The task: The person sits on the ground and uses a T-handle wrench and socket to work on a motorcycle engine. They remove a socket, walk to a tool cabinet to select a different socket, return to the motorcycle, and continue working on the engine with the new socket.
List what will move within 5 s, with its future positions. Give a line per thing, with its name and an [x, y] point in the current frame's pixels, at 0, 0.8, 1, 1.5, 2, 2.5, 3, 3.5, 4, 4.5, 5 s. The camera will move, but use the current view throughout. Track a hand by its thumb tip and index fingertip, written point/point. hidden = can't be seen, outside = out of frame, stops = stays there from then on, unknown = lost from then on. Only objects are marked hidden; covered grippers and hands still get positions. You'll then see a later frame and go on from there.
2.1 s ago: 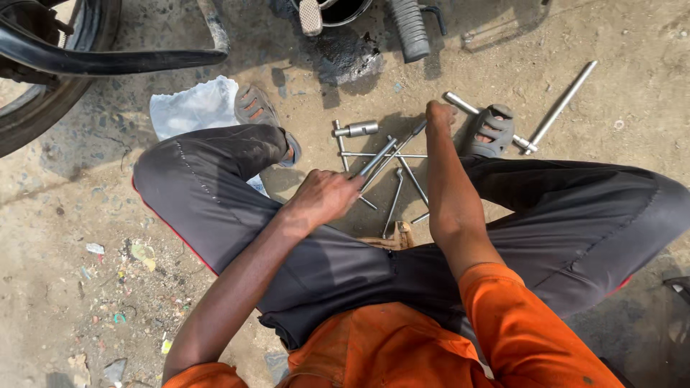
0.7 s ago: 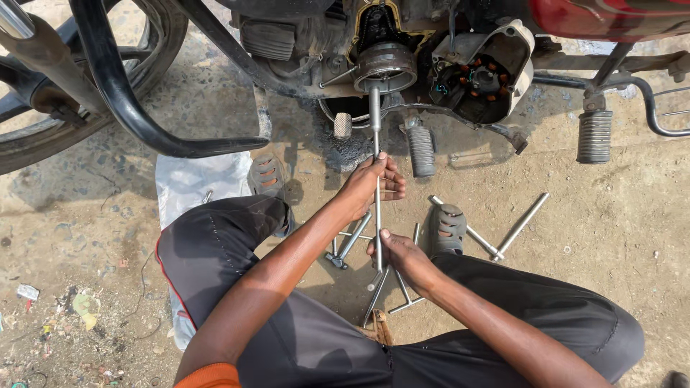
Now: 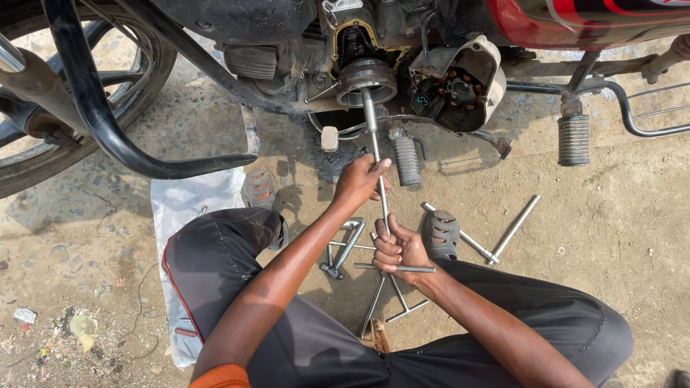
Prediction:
long T-handle socket wrench: [381, 181] [369, 184] [367, 187] [370, 185] [366, 178] stops
left hand: [389, 163]/[384, 172] [373, 164]/[377, 160] [373, 166]/[377, 168] [368, 163]/[380, 164] [377, 192]/[363, 183] [347, 225]/[368, 220] [366, 244]/[383, 243] [374, 253]/[384, 252] [367, 256]/[362, 271] [369, 257]/[391, 264] [373, 264]/[396, 263]
right hand: [392, 216]/[387, 240] [375, 229]/[370, 231] [371, 235]/[360, 246] [371, 240]/[358, 273] [362, 246]/[390, 257] [361, 210]/[358, 223] [356, 210]/[357, 220] [364, 205]/[364, 213] [358, 209]/[357, 214] stops

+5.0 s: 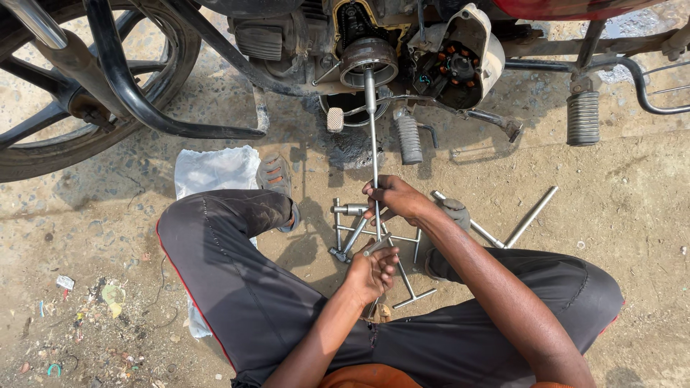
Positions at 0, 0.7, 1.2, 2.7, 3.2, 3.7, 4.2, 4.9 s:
long T-handle socket wrench: [375, 162] [376, 162] [378, 162] [394, 175] [397, 177] [398, 183] [440, 261] [435, 232]
small metal nut: hidden hidden hidden hidden hidden hidden [316, 213] [250, 235]
left hand: [381, 246]/[404, 246] [373, 242]/[393, 249] [320, 190]/[315, 180] [356, 58]/[368, 63] [358, 67]/[369, 73] [356, 94]/[369, 96] [326, 220]/[334, 213] [217, 253]/[222, 251]
right hand: [369, 189]/[367, 194] [372, 188]/[370, 192] [376, 191]/[378, 189] [388, 194]/[388, 205] [392, 199]/[393, 211] [404, 206]/[406, 216] [487, 274]/[493, 261] [463, 236]/[473, 235]

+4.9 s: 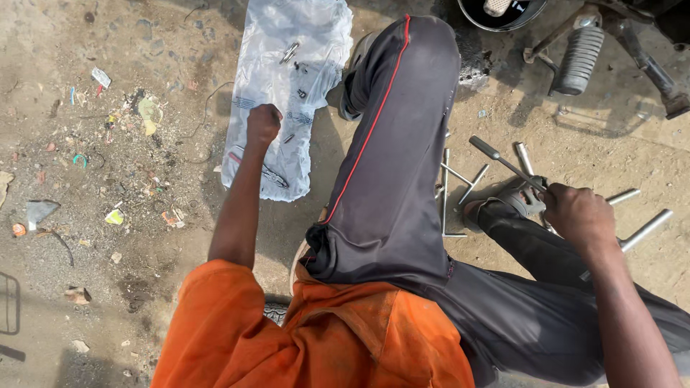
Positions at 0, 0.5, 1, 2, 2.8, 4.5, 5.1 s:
long T-handle socket wrench: [530, 181] [531, 197] [513, 134] [484, 153] stops
steel cylindrical puller socket: [442, 129] [442, 129] [442, 129] [442, 129] [437, 136] [530, 81] [517, 75]
thick puller bolt with cross handle: [427, 120] [427, 120] [427, 120] [427, 120] [427, 120] [411, 100] [375, 109]
small metal nut: [331, 101] [286, 102] hidden hidden hidden hidden hidden
left hand: [279, 109]/[284, 109] [298, 104]/[281, 86] [433, 73]/[421, 67] unknown
right hand: [545, 198]/[553, 201] [530, 209]/[537, 217] [498, 141]/[501, 144] [434, 164]/[437, 146] [442, 156]/[446, 148] [475, 140]/[472, 144] [462, 196]/[463, 197]

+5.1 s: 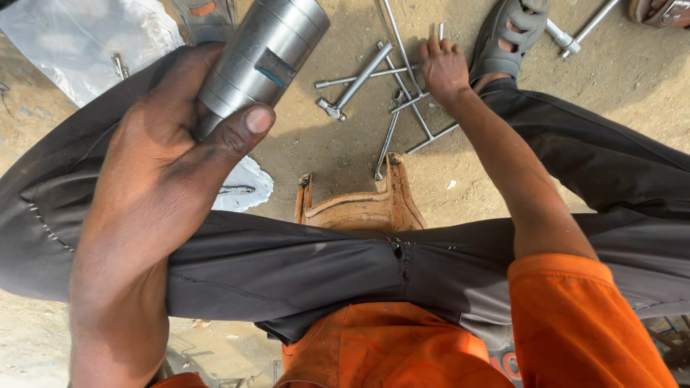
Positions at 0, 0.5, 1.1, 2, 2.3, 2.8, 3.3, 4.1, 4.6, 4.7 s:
steel cylindrical puller socket: [264, 59] [295, 64] outside outside outside [337, 65] [363, 121] [375, 87] [367, 48] [370, 65]
thick puller bolt with cross handle: [207, 125] [232, 137] outside outside outside [293, 33] [306, 29] [329, 21] outside outside
slim T-handle wrench: [408, 95] [405, 95] [547, 108] outside hidden hidden hidden hidden hidden hidden
left hand: [273, 114]/[250, 66] [309, 117]/[282, 50] [325, 25]/[326, 2] outside outside [320, 65]/[304, 19] [346, 134]/[333, 46] [317, 50]/[294, 40] [309, 19]/[282, 13] [317, 38]/[292, 32]
right hand: [429, 61]/[433, 58] [415, 119]/[425, 120] [568, 149]/[542, 144] outside outside unknown

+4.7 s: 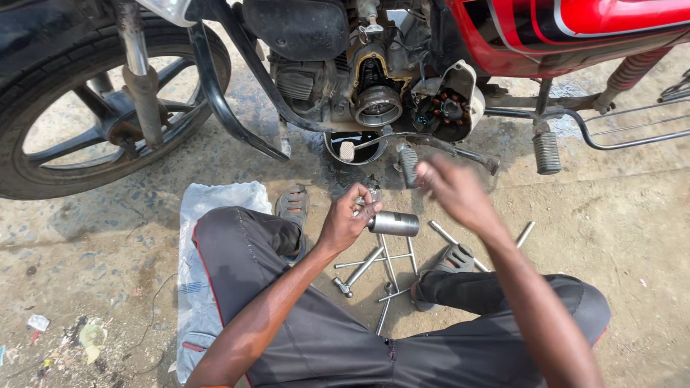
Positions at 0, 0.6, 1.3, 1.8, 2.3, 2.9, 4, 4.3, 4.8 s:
right hand: [423, 160]/[420, 172] [413, 229]/[412, 220] [425, 226]/[415, 216] [425, 219]/[411, 218] [426, 235]/[422, 220] [429, 235]/[424, 216] [422, 225]/[413, 214] stops

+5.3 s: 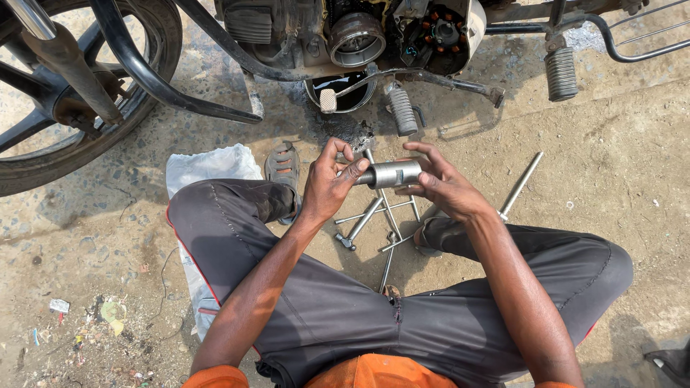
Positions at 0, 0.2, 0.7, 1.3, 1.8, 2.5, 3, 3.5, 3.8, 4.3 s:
steel cylindrical puller socket: [396, 174] [395, 174] [396, 176] [399, 174] [412, 165] [371, 62] [373, 80] [369, 63] [371, 60] [366, 66]
thick puller bolt with cross handle: [362, 178] [363, 178] [361, 179] [362, 177] [345, 167] [283, 127] [285, 130] [297, 129] [297, 131] [301, 135]
left hand: [364, 164]/[351, 161] [364, 164]/[350, 161] [361, 164]/[350, 160] [361, 164]/[349, 160] [332, 146]/[324, 152] [272, 122]/[276, 127] [270, 124]/[276, 128] [281, 122]/[289, 127] [280, 123]/[288, 128] [285, 126]/[293, 130]
right hand: [417, 175]/[408, 161] [418, 183]/[410, 164] [418, 173]/[408, 163] [420, 173]/[410, 163] [434, 168]/[428, 154] [360, 58]/[381, 52] [367, 83]/[378, 75] [356, 72]/[370, 70] [354, 58]/[370, 58] [366, 48]/[359, 59]

